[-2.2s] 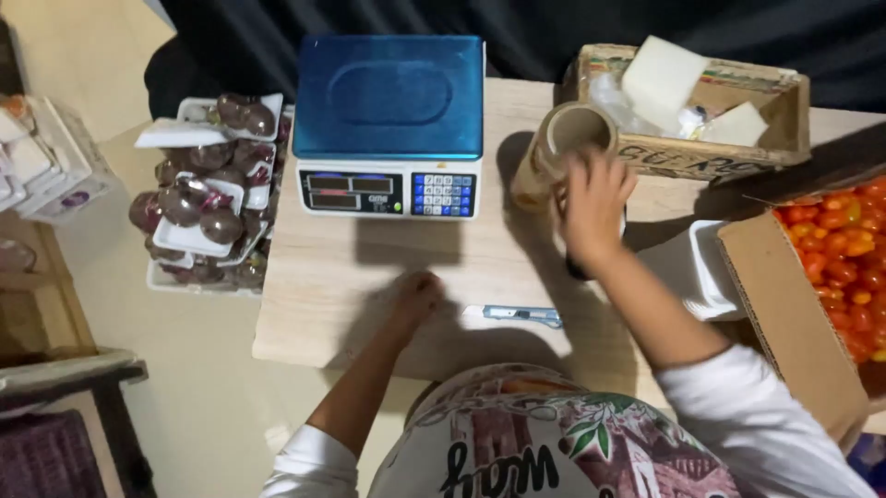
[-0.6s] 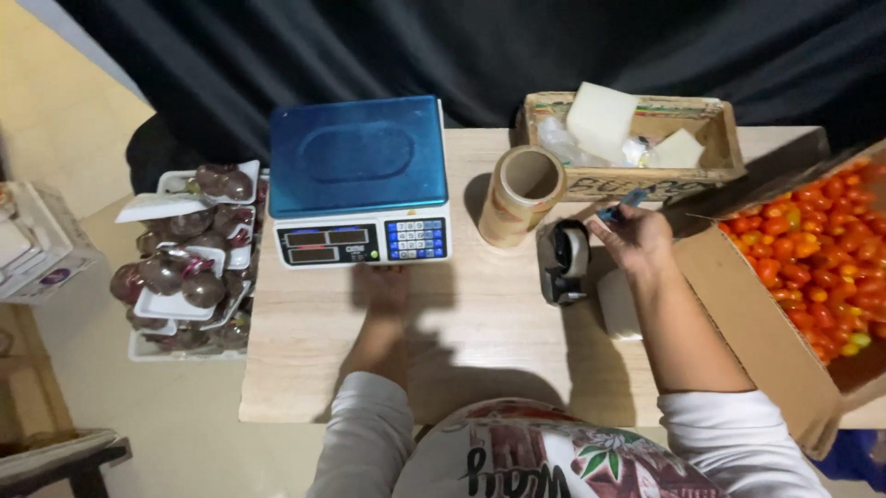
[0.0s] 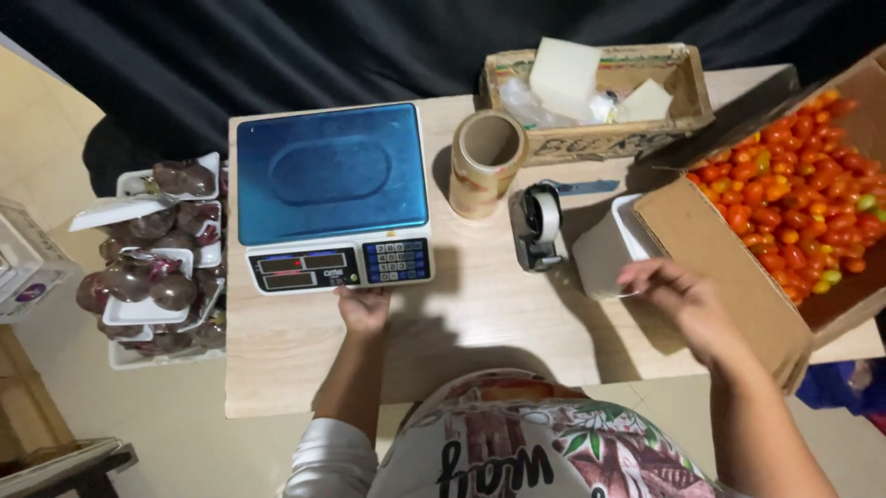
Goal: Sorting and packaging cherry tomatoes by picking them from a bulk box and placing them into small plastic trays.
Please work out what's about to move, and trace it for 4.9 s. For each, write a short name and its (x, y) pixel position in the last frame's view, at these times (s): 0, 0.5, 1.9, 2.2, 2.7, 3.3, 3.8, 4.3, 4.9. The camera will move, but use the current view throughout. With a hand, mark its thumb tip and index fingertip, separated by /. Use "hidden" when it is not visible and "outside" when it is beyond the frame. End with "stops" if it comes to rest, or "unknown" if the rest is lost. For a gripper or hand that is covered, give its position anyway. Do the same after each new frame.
digital scale with blue platform: (334, 196) (347, 226) stops
stack of white foam trays: (615, 249) (633, 254) (541, 325) (513, 287) (525, 286) stops
single white foam tray: hidden hidden hidden (511, 283) (519, 281) (526, 286) (386, 213) (344, 194) (455, 268)
cardboard box of cherry tomatoes: (795, 205) (795, 205) (795, 205) (795, 205) (813, 209) (767, 235) (758, 239) (782, 243) (800, 239)
left hand: (337, 284)/(356, 261) (351, 322)/(370, 317) (561, 304)/(578, 310) (441, 304)/(462, 305) (505, 299)/(470, 269) (486, 294)/(476, 299) (356, 235)/(354, 232) (316, 213)/(308, 213) (449, 252)/(444, 243)
right hand: (646, 293)/(622, 279) (679, 266)/(688, 280) (571, 343)/(585, 321) (540, 303)/(556, 289) (744, 284)/(779, 278) (666, 281)/(690, 283) (665, 296)/(692, 298) (658, 301)/(679, 300) (681, 355)/(689, 306)

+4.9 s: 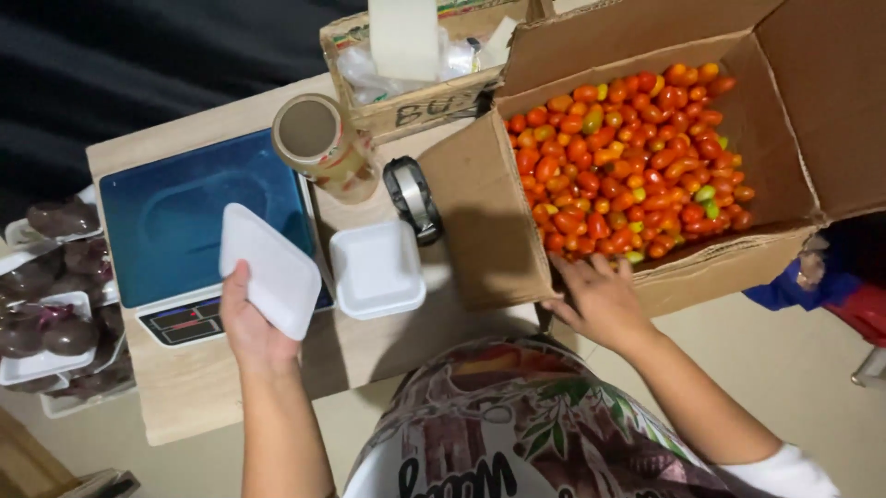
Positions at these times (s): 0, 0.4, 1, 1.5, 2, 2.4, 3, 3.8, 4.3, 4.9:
single white foam tray: (271, 271) (432, 285) (543, 264) (565, 226) (565, 222) (569, 220) (592, 223) (594, 226) stops
cherry tomato: hidden hidden hidden (663, 120) (566, 216) (542, 239) (568, 238) (567, 241) stops
cherry tomato: hidden hidden hidden hidden hidden hidden (665, 161) (588, 228) (591, 242) (595, 243)
left hand: (250, 258)/(259, 246) (404, 272)/(428, 263) (507, 251)/(522, 250) (527, 208)/(546, 209) (540, 204)/(557, 205) (530, 205)/(554, 204) (556, 209)/(574, 212) (550, 208)/(578, 206) (546, 209)/(577, 208) (555, 211)/(578, 214)
right hand: (549, 304)/(552, 253) (568, 291)/(568, 293) (664, 106)/(677, 98) (683, 121)/(640, 111) (578, 212)/(575, 203) (642, 125)/(652, 105) (676, 165)/(658, 147) (637, 108)/(645, 95) (635, 118)/(646, 104) (693, 137)/(658, 131)

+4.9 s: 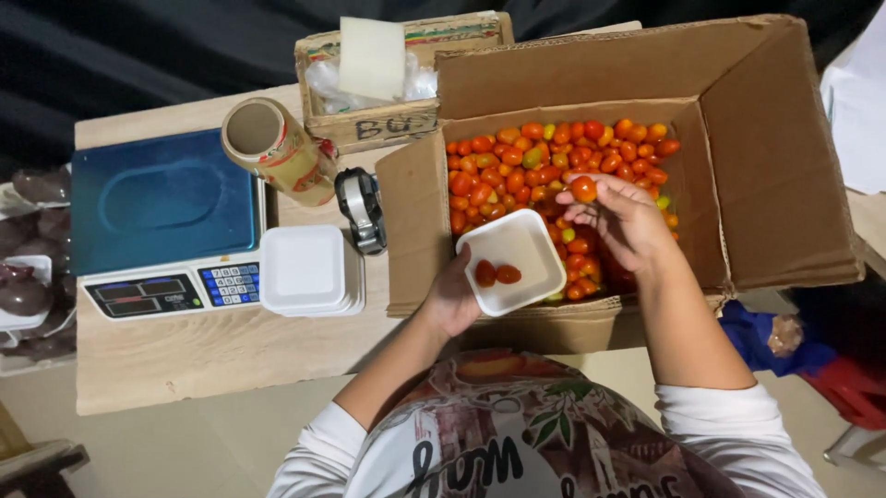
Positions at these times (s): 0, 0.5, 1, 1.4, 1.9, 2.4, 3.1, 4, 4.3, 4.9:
single white foam tray: (511, 261) (472, 238) (391, 256) (402, 264) (470, 253) (460, 273) (487, 264) (464, 286) (476, 279) (504, 272)
cherry tomato: (485, 274) (441, 254) (363, 280) (385, 283) (444, 267) (432, 291) (457, 279) (437, 302) (449, 294) (475, 285)
cherry tomato: (508, 274) (467, 253) (392, 273) (409, 283) (469, 273) (450, 310) (472, 299) (452, 324) (462, 316) (485, 308)
cherry tomato: (583, 190) (573, 192) (395, 237) (440, 246) (481, 255) (460, 291) (485, 283) (464, 306) (475, 300) (501, 293)
cherry tomato: hidden hidden hidden hidden hidden hidden (531, 218) (454, 281) (466, 273) (493, 265)
cherry tomato: hidden hidden hidden hidden hidden hidden hidden hidden (600, 145) (590, 206)
left hand: (472, 238)/(498, 245) (417, 218)/(461, 231) (327, 247)/(375, 238) (357, 249)/(397, 242) (429, 231)/(465, 233) (414, 254)/(447, 255) (438, 239)/(471, 251) (419, 266)/(453, 269) (431, 259)/(466, 264) (457, 242)/(497, 257)
right hand: (596, 184)/(571, 175) (580, 197)/(578, 175) (395, 247)/(388, 232) (414, 292)/(422, 278) (477, 277)/(478, 239) (621, 130)/(641, 123) (533, 231)/(524, 205) (588, 139)/(598, 120) (606, 156)/(608, 134) (600, 214)/(578, 196)

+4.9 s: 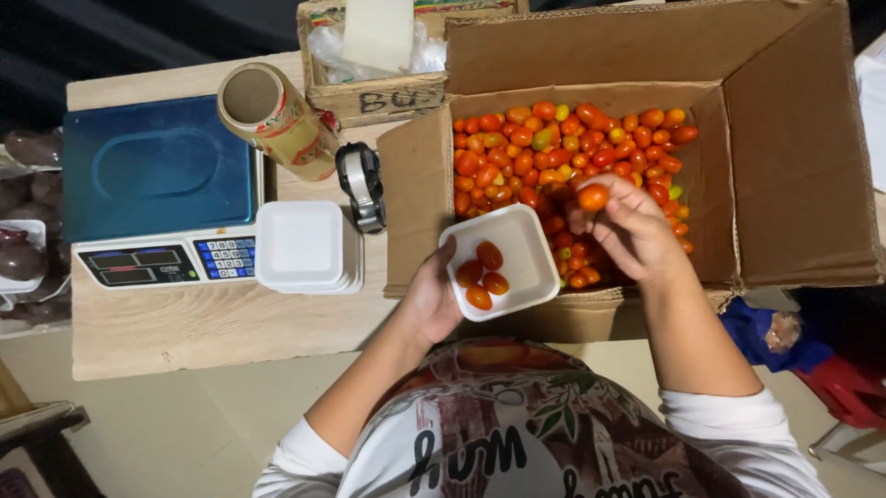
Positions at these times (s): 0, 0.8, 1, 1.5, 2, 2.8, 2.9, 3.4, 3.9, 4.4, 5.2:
single white foam tray: (500, 261) (468, 269) (458, 262) (466, 246) (477, 261) (463, 264) (470, 260) (490, 269) (472, 272) (447, 265) (450, 262)
cherry tomato: (469, 274) (439, 283) (429, 276) (434, 261) (446, 274) (435, 278) (442, 276) (461, 280) (443, 285) (419, 283) (421, 278)
cherry tomato: (479, 297) (454, 304) (444, 298) (450, 285) (460, 298) (449, 301) (457, 299) (472, 305) (457, 309) (435, 305) (437, 300)
cherry tomato: (496, 284) (467, 287) (456, 280) (466, 267) (476, 284) (463, 285) (470, 283) (488, 288) (472, 294) (448, 288) (449, 283)
cherry tomato: (489, 255) (458, 261) (446, 255) (455, 238) (465, 253) (451, 256) (459, 255) (479, 260) (463, 266) (435, 262) (437, 256)
cherry tomato: (592, 198) (480, 269) (471, 260) (481, 246) (493, 270) (482, 272) (489, 270) (509, 278) (491, 281) (467, 275) (466, 269)
cherry tomato: hidden hidden hidden (503, 199) (485, 240) (470, 243) (478, 240) (501, 249) (482, 252) (453, 246) (455, 241)
cherry tomato: hidden hidden hidden hidden hidden (624, 133) (604, 136) (486, 222) (437, 261) (411, 260) (413, 255)
left hand: (453, 229)/(494, 246) (421, 247)/(458, 253) (408, 247)/(447, 244) (408, 220)/(449, 227) (432, 235)/(469, 241) (413, 243)/(452, 246) (421, 244)/(461, 240) (441, 238)/(480, 249) (427, 243)/(462, 250) (394, 244)/(426, 252) (398, 232)/(422, 251)
right hand: (603, 207)/(581, 187) (635, 172)/(644, 147) (641, 146)/(642, 131) (515, 200)/(504, 175) (535, 193)/(526, 187) (635, 136)/(642, 123) (616, 145)/(614, 129) (504, 221)/(492, 207) (605, 159)/(616, 143) (623, 145)/(633, 133) (616, 175)/(612, 168)

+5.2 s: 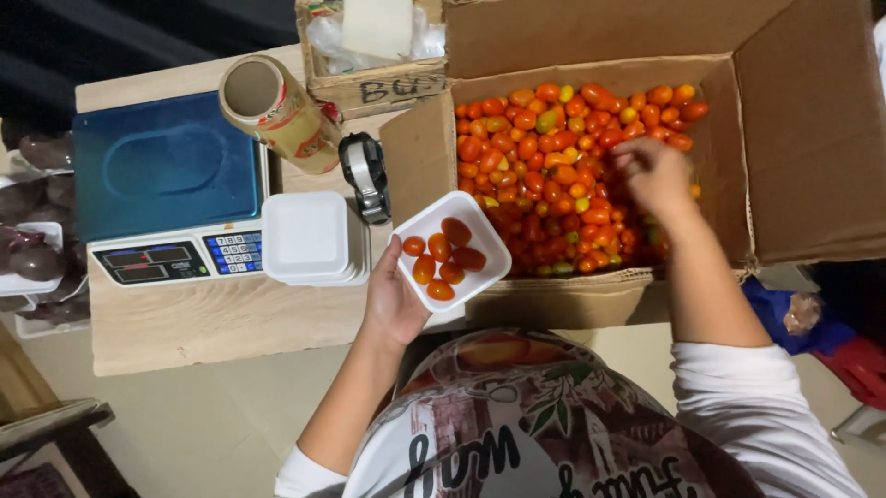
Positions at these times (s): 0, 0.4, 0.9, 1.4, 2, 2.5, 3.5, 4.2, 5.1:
single white foam tray: (451, 252) (457, 252) (456, 247) (461, 257) (461, 254) (442, 266) (474, 240) (449, 247) (425, 262)
cherry tomato: (424, 268) (430, 268) (427, 265) (434, 272) (434, 268) (414, 282) (445, 255) (422, 266) (400, 279)
cherry tomato: (440, 290) (446, 291) (443, 285) (449, 295) (448, 290) (429, 304) (459, 278) (439, 288) (419, 299)
cherry tomato: (451, 273) (459, 274) (458, 268) (465, 282) (463, 275) (444, 287) (476, 264) (452, 268) (427, 280)
cherry tomato: (439, 246) (446, 247) (444, 242) (452, 253) (451, 247) (430, 261) (465, 237) (434, 242) (408, 254)
cherry tomato: (468, 259) (476, 259) (475, 254) (486, 271) (486, 267) (465, 278) (499, 256) (474, 263) (449, 278)
cherry tomato: (455, 231) (463, 231) (461, 226) (474, 244) (473, 239) (451, 252) (486, 226) (457, 233) (429, 248)
cherry tomato: (414, 246) (421, 245) (419, 242) (427, 249) (426, 244) (407, 258) (440, 230) (411, 243) (386, 258)
cherry tomato: hidden (592, 168) (497, 188) (473, 218) (471, 214) (448, 226) (485, 200) (457, 207) (426, 221)
cherry tomato: hidden hidden hidden hidden hidden hidden (570, 165) (482, 233) (456, 254)
left hand: (399, 224)/(423, 242) (406, 227)/(438, 237) (400, 229)/(442, 226) (412, 226)/(445, 240) (410, 233)/(452, 229) (388, 250)/(430, 243) (421, 213)/(464, 216) (398, 217)/(425, 233) (372, 237)/(390, 251)
right hand: (619, 159)/(615, 152) (592, 169)/(594, 155) (505, 194)/(498, 170) (477, 219)/(467, 205) (665, 164)/(670, 151) (686, 124)/(688, 100) (583, 182)/(580, 145) (483, 245)/(481, 221) (690, 183)/(696, 174)

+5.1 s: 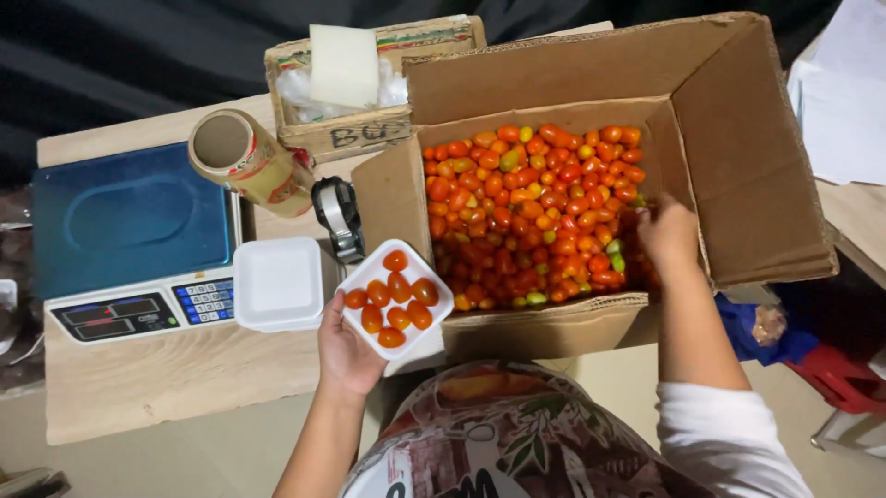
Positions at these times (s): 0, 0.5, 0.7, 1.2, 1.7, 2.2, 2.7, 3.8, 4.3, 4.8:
single white foam tray: (395, 300) (420, 301) (429, 299) (438, 289) (434, 301) (460, 309) (453, 308) (459, 297) (451, 296) (444, 306)
cherry tomato: (371, 318) (395, 317) (402, 314) (409, 305) (411, 314) (429, 323) (423, 323) (431, 313) (427, 314) (417, 324)
cherry tomato: (390, 338) (411, 338) (418, 336) (425, 328) (427, 337) (444, 345) (439, 345) (445, 334) (443, 335) (435, 344)
cherry tomato: (397, 318) (421, 320) (428, 317) (436, 310) (439, 319) (457, 327) (451, 328) (457, 317) (451, 322) (446, 326)
cherry tomato: (378, 293) (404, 294) (412, 289) (421, 281) (423, 291) (444, 303) (438, 303) (446, 292) (441, 292) (430, 301)
cherry tomato: (419, 314) (442, 319) (451, 317) (460, 310) (461, 320) (479, 331) (474, 330) (480, 320) (474, 324) (468, 328)
cherry tomato: (399, 286) (425, 289) (433, 287) (442, 279) (455, 291) (467, 303) (460, 302) (468, 291) (460, 295) (452, 298)
cherry tomato: (356, 299) (381, 297) (389, 292) (396, 283) (400, 291) (422, 297) (416, 297) (423, 287) (418, 289) (407, 297)
cherry tomato: (395, 260) (424, 262) (432, 260) (443, 251) (451, 260) (458, 268) (466, 277) (472, 266) (464, 266) (454, 273)
cherry tomato: (425, 290) (450, 297) (459, 294) (469, 288) (480, 300) (492, 312) (485, 311) (492, 301) (485, 303) (478, 306)
orange cherry tomato: hidden (615, 205) (619, 209) (505, 242) (419, 267) (447, 279) (441, 279) (447, 269) (440, 268) (431, 276)
cherry tomato: hidden hidden hidden hidden hidden hidden hidden (519, 256) (459, 306) (446, 309)
left hand: (341, 278)/(360, 291) (369, 276)/(390, 290) (378, 272)/(398, 285) (386, 264)/(417, 270) (388, 267)/(422, 272) (412, 272)/(442, 287) (407, 277)/(435, 289) (413, 264)/(443, 278) (407, 265)/(435, 281) (395, 276)/(428, 281)
right hand: (643, 209)/(648, 201) (616, 212)/(617, 189) (624, 217)/(623, 195) (510, 255)/(504, 226) (422, 271)/(412, 258) (452, 266)/(454, 262) (593, 220)/(599, 202) (535, 260)/(512, 232) (448, 320)/(450, 288) (612, 221)/(636, 218)

